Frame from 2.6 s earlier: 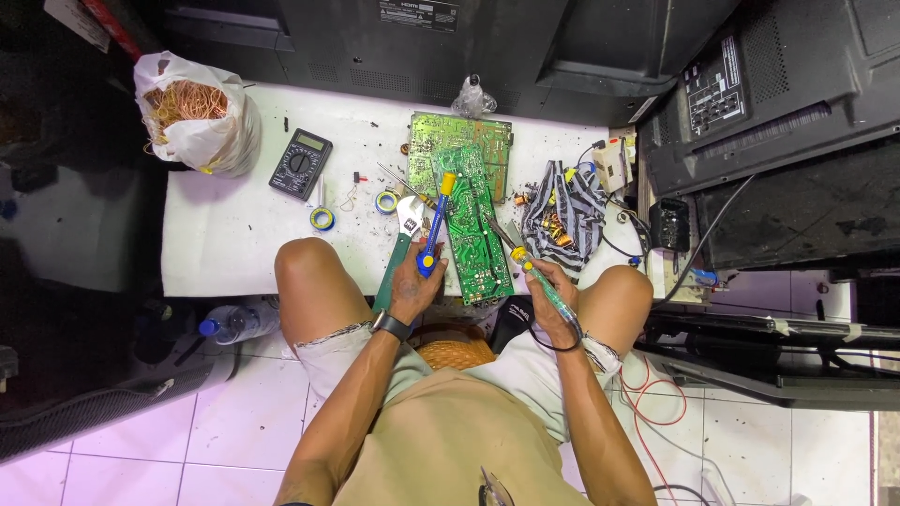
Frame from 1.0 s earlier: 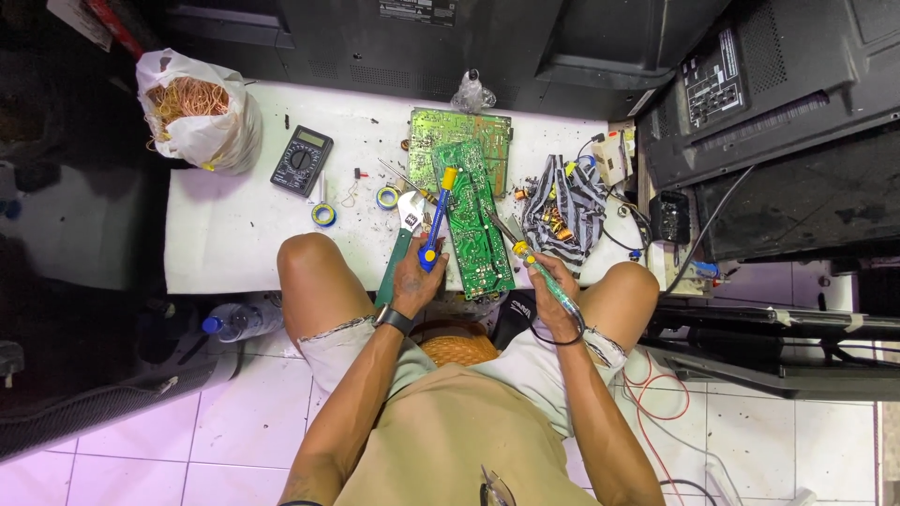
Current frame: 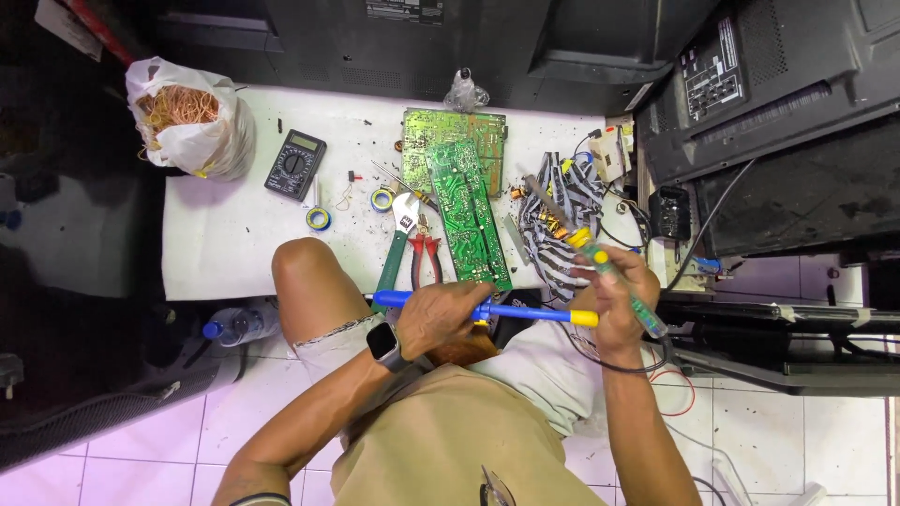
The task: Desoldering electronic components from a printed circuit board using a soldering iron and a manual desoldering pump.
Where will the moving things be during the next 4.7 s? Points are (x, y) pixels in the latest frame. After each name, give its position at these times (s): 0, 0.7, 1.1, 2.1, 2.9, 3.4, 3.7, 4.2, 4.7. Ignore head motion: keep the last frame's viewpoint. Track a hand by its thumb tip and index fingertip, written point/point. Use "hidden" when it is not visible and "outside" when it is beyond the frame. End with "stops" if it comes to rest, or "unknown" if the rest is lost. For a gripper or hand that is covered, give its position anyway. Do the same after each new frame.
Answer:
blue and yellow desoldering pump: (478, 308) (456, 339) (452, 350) (494, 288) (440, 214) (445, 224) stops
green and yellow soldering iron: (596, 254) (544, 303) (525, 314) (595, 243) (533, 265) stops
left hand: (470, 321)/(484, 299) (495, 337)/(509, 329) (503, 345)/(503, 351) (513, 311)/(504, 283) (462, 222)/(438, 195) (469, 236)/(447, 206) (466, 237)/(445, 207) (471, 241)/(449, 211) (468, 239)/(451, 212)
right hand: (605, 269)/(600, 248) (557, 321)/(549, 298) (536, 328)/(527, 309) (602, 256)/(605, 246) (531, 265)/(531, 254) (533, 264)/(533, 252) (529, 265)/(529, 254) (535, 258)/(535, 247) (531, 266)/(531, 251)

